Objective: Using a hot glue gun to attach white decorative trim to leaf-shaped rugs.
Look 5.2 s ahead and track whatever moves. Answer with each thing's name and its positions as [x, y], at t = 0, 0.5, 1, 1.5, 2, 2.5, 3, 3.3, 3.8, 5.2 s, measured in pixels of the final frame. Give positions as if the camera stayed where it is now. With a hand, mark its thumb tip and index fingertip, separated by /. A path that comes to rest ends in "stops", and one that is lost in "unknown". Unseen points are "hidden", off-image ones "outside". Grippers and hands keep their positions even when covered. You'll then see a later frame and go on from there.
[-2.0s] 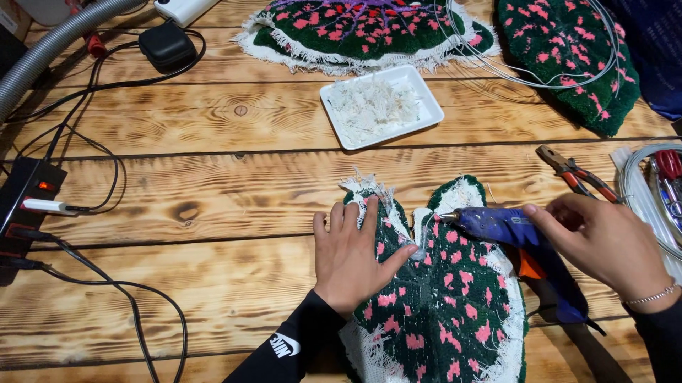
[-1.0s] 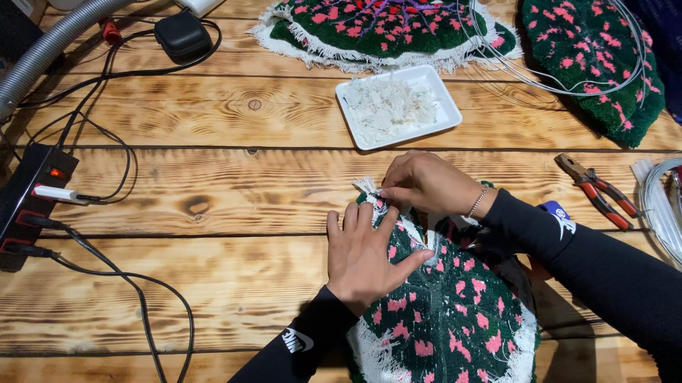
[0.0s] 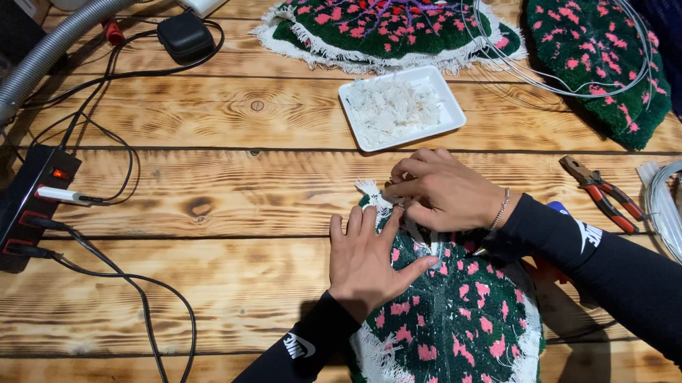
left hand: [437, 262]/[392, 206] [438, 261]/[393, 209] [437, 261]/[394, 206] [436, 260]/[392, 210] [437, 261]/[390, 212] [434, 258]/[386, 226] [391, 221]/[370, 216] [370, 207]/[356, 208] [377, 215]/[355, 204] [381, 214]/[364, 197]
right hand: [414, 210]/[394, 201] [418, 215]/[390, 202] [366, 188]/[380, 194] [386, 210]/[384, 205] [407, 225]/[375, 205] [407, 206]/[391, 199] [409, 227]/[384, 204] [400, 221]/[410, 218] [392, 220]/[382, 206] [412, 226]/[391, 203]

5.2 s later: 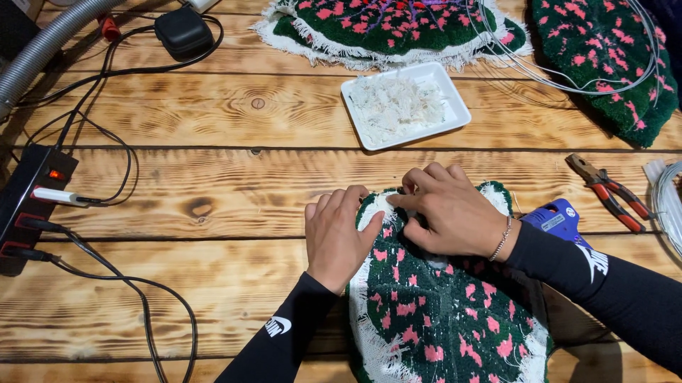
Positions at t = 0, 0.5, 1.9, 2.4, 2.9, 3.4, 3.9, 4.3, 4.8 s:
left hand: [382, 214]/[366, 196] [382, 217]/[384, 207] [382, 216]/[384, 200] [381, 214]/[364, 196] [382, 214]/[364, 197] [376, 211]/[365, 198] [377, 212]/[365, 198] stops
right hand: [414, 226]/[393, 203] [416, 229]/[389, 202] [416, 231]/[392, 201] [409, 229]/[385, 202] stops

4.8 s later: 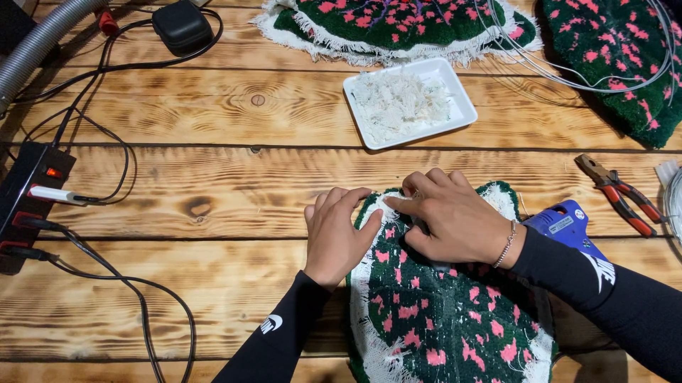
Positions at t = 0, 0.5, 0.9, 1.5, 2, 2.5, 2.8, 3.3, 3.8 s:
small white fringe scrap: hidden hidden hidden hidden hidden [437, 210] [442, 208] [459, 217] hidden
left hand: [380, 213]/[369, 194] [382, 215]/[370, 190] [390, 218]/[387, 192] [394, 226]/[396, 200] [398, 230]/[398, 202] [404, 227]/[394, 207] [449, 226]/[442, 198] [455, 228]/[454, 219] [413, 152]/[407, 156]
right hand: [414, 236]/[386, 202] [419, 227]/[394, 202] [435, 205]/[410, 179] [436, 239]/[400, 212] [442, 227]/[403, 207] [460, 219]/[441, 214] [475, 222]/[442, 206] [484, 229]/[447, 203] [513, 182]/[489, 162]

